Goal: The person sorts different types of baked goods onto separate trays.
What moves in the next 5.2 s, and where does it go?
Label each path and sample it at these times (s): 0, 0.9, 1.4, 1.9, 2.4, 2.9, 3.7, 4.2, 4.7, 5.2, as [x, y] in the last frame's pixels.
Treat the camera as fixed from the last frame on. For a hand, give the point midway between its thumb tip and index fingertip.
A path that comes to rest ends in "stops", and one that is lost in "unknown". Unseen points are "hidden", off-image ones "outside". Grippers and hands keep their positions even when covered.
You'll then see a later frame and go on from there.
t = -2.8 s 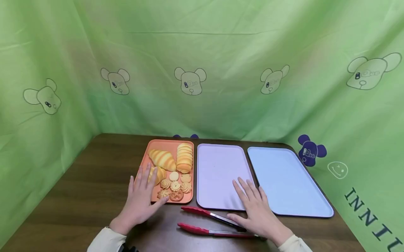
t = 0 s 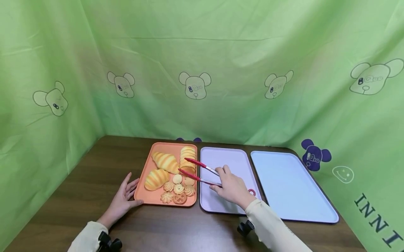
red-tipped metal tongs: [211, 177] [213, 179] [213, 181] [213, 180] [215, 178] [224, 172] [238, 181] [239, 183] [239, 181] [224, 180]
cylindrical striped bread roll: [187, 159] [187, 159] [187, 159] [189, 159] [188, 158] [197, 150] [211, 159] stops
right hand: [223, 179] [227, 183] [224, 185] [225, 185] [228, 182] [237, 177] [251, 185] [251, 186] [250, 186] [234, 184]

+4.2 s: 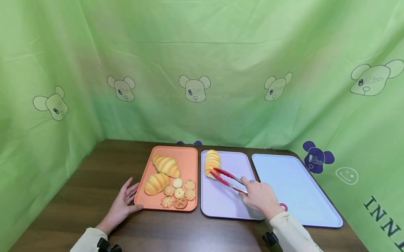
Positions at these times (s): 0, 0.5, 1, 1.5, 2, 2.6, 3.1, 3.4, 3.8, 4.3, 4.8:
red-tipped metal tongs: [240, 186] [240, 185] [225, 183] [207, 184] [202, 183] [200, 183] [198, 182] [199, 183] [203, 183] [207, 180] [214, 177]
long striped croissant: [167, 167] [167, 167] [167, 167] [167, 167] [167, 167] [164, 165] [164, 164] [164, 164] [166, 164] [170, 160] [176, 156]
right hand: [252, 190] [252, 189] [235, 188] [218, 188] [212, 186] [208, 186] [209, 187] [209, 187] [213, 186] [217, 182] [224, 181]

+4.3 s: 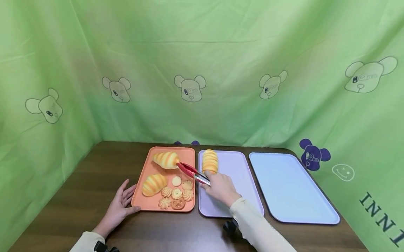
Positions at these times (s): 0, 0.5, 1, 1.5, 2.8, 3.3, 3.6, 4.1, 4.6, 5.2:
red-tipped metal tongs: [204, 179] [211, 177] [226, 173] [243, 177] [268, 189] [268, 191] [266, 191] [269, 188] [246, 189] [213, 191]
long striped croissant: [167, 160] [172, 156] [187, 149] [203, 149] [231, 160] [231, 163] stops
right hand: [214, 182] [221, 180] [237, 177] [254, 181] [279, 193] [279, 195] [278, 194] [278, 190] [255, 189] [224, 191]

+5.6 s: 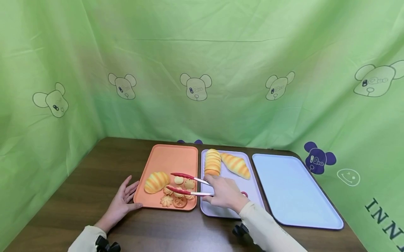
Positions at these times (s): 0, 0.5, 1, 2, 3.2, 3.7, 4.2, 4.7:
red-tipped metal tongs: [203, 188] [192, 184] [188, 185] [186, 186] [210, 181] [223, 188] [241, 192] [259, 198]
short plump striped croissant: [157, 182] [157, 182] [155, 182] [155, 181] [172, 167] [185, 173] [200, 173] [220, 176]
right hand: [214, 189] [203, 186] [200, 188] [199, 191] [220, 183] [235, 192] [251, 197] [270, 204]

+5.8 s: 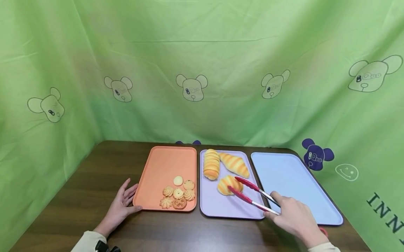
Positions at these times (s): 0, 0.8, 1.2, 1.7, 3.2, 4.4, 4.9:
red-tipped metal tongs: [266, 203] [242, 202] [223, 198] [209, 188] [203, 187] stops
right hand: [277, 208] [250, 205] [234, 202] [219, 191] stops

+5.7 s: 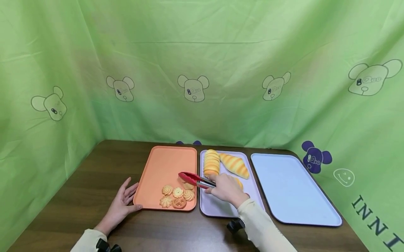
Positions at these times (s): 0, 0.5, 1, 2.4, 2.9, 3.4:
red-tipped metal tongs: [208, 185] [210, 185] [213, 182] [261, 170] [280, 173] [287, 176]
pale round cookie: [181, 178] [183, 178] [185, 174] [235, 156] [257, 157] [268, 162]
right hand: [216, 187] [221, 188] [223, 185] [271, 174] [290, 176] [299, 179]

